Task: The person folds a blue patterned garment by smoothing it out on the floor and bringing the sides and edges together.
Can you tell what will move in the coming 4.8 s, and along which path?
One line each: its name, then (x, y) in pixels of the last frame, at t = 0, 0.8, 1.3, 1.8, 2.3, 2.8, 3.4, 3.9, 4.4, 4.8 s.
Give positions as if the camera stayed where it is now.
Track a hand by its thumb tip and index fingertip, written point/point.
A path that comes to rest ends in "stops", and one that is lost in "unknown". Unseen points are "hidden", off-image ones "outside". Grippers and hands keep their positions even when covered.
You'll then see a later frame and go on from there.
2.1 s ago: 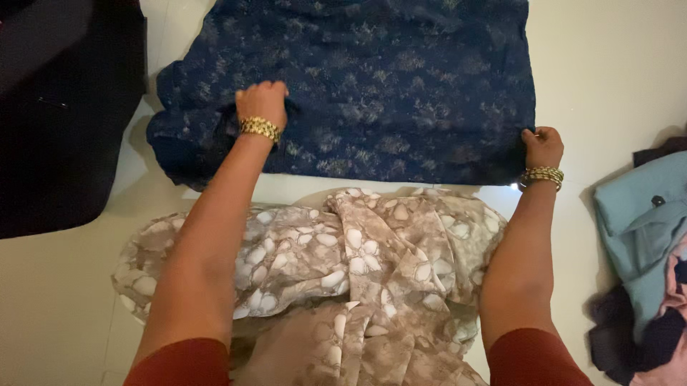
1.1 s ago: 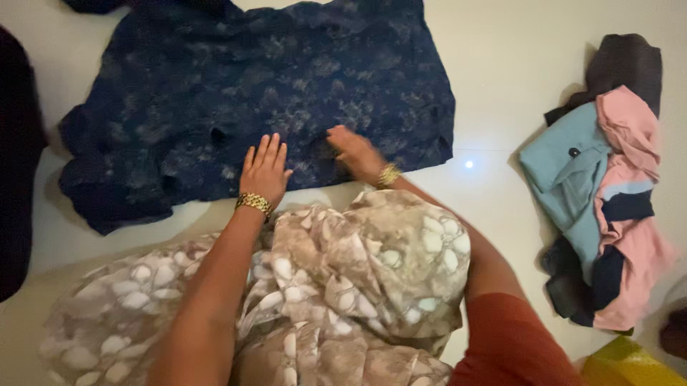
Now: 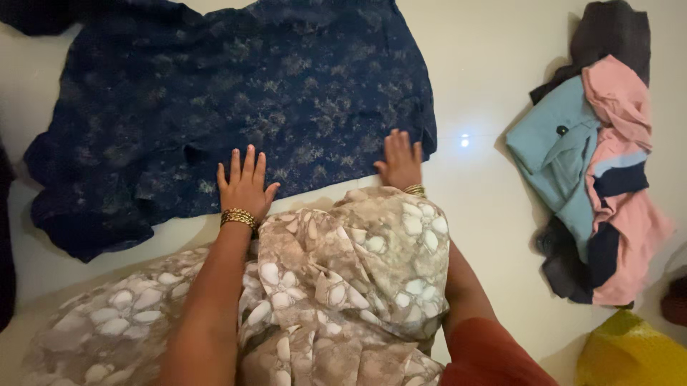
right hand: (373, 166)/(384, 139) (416, 158)/(426, 154) (418, 149)/(430, 146) (426, 135)/(428, 137) (423, 140)/(423, 133) (427, 133)/(420, 120) (425, 121)/(430, 121) (424, 122)/(423, 115) (417, 143)/(429, 143) (414, 115)/(417, 122)

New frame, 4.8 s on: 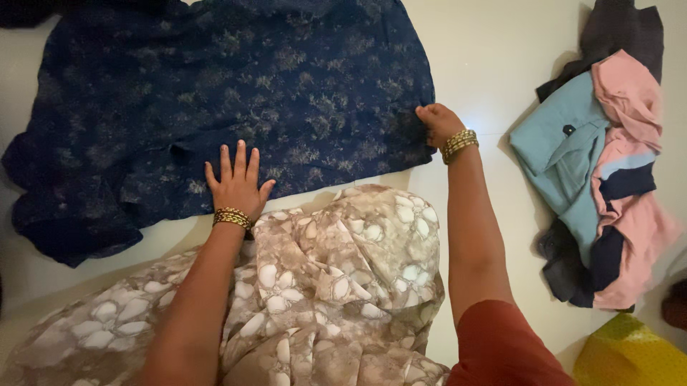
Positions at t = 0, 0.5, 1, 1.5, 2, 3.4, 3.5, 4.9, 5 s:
left hand: (272, 182)/(254, 149) (272, 181)/(254, 149) (273, 179)/(253, 147) (294, 179)/(277, 146) (251, 179)/(228, 149) (256, 176)/(233, 146) (257, 175)/(233, 144) (270, 180)/(246, 149) (270, 179)/(247, 148)
right hand: (415, 110)/(418, 117) (420, 104)/(425, 93) (422, 104)/(418, 96) (342, 166)/(342, 132) (447, 132)/(447, 123) (431, 150)/(434, 151) (429, 142)/(429, 141) (359, 166)/(363, 132) (379, 152)/(388, 119)

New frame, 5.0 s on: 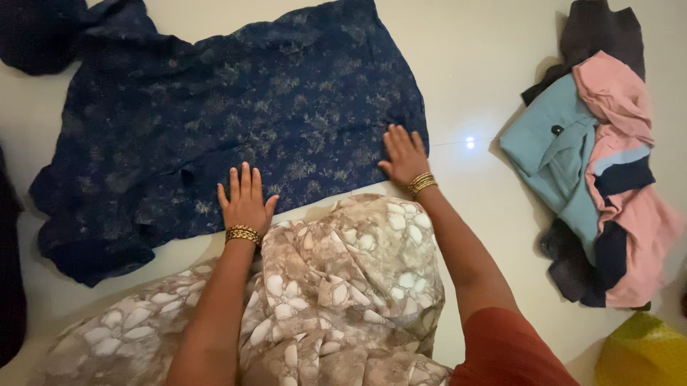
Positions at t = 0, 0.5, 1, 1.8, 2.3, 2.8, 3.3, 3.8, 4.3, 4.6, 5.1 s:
navy blue patterned shirt: (236, 133) (237, 131) (254, 131) (233, 144) (223, 146) (232, 142) (232, 137) (228, 146) (242, 140) (243, 137) (233, 146)
left hand: (275, 197)/(254, 169) (275, 195)/(254, 167) (260, 200)/(232, 174) (162, 184)/(158, 174) (136, 229)/(136, 221) (100, 215)/(104, 215) (96, 223)/(101, 226) (188, 204)/(183, 201) (222, 229)/(194, 188) (219, 226)/(196, 188) (131, 200)/(135, 197)
right hand: (378, 166)/(384, 135) (357, 166)/(364, 135) (389, 164)/(400, 136) (213, 226)/(212, 192) (215, 227)/(202, 219) (224, 229)/(211, 224) (226, 231)/(208, 223) (214, 231)/(200, 203) (267, 171)/(281, 142) (270, 170)/(288, 143) (203, 202)/(210, 192)

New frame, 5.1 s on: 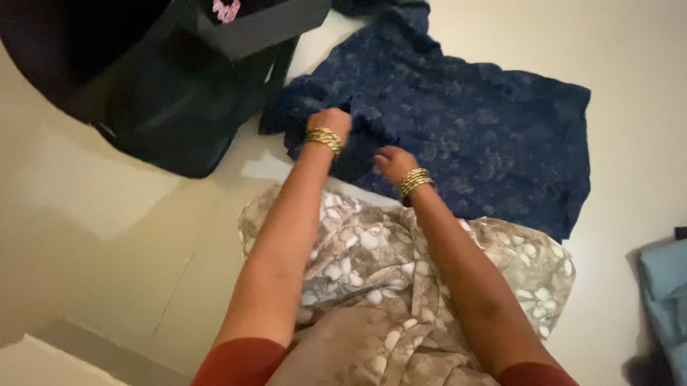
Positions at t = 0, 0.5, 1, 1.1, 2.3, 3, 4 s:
navy blue patterned shirt: (435, 129) (430, 125) (434, 124) (434, 124) (435, 128) (428, 126) (419, 127)
left hand: (339, 124)/(339, 124) (299, 107)/(299, 109) (386, 120)/(381, 115) (382, 113)/(385, 111) (383, 105)/(363, 94) (379, 140)/(372, 146) (373, 141)/(366, 144)
right hand: (378, 157)/(382, 153) (357, 174)/(360, 165) (365, 146)/(373, 121) (374, 140)/(379, 123) (470, 143)/(466, 142) (385, 158)/(388, 140) (386, 165)/(402, 145)

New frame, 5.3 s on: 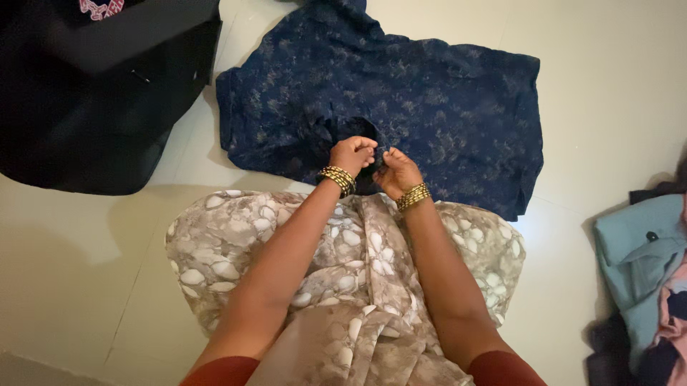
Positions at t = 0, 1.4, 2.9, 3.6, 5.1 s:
left hand: (369, 148)/(373, 144) (355, 156)/(362, 144) (378, 158)/(369, 148) (370, 153)/(372, 153) (375, 153)/(361, 137)
right hand: (386, 152)/(384, 153) (393, 161)/(395, 164) (397, 163)/(393, 162) (388, 162)/(389, 155) (387, 162)/(389, 163)

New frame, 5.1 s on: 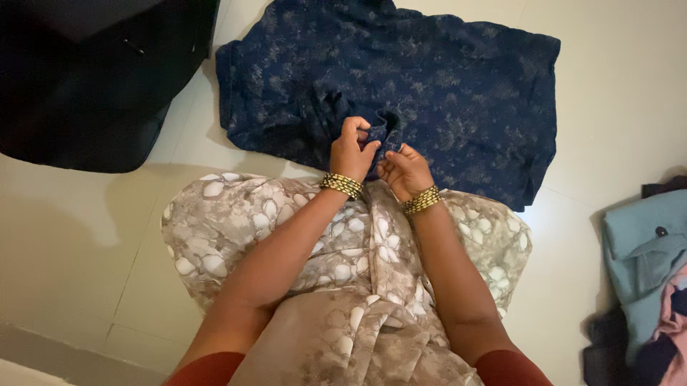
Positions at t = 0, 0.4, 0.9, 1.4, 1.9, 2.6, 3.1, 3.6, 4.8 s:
left hand: (378, 141)/(364, 124) (380, 146)/(365, 136) (379, 148)/(362, 139) (377, 147)/(361, 137) (377, 147)/(360, 139) (375, 148)/(359, 139) (373, 146)/(356, 139) (372, 147)/(357, 141) (362, 154)/(347, 155)
right hand: (390, 151)/(392, 151) (387, 152)/(389, 154) (388, 152)/(387, 153) (383, 152)/(384, 149) (386, 152)/(386, 151) (387, 150)/(390, 155) (382, 153)/(384, 151) (382, 156)/(382, 155) (366, 162)/(371, 162)

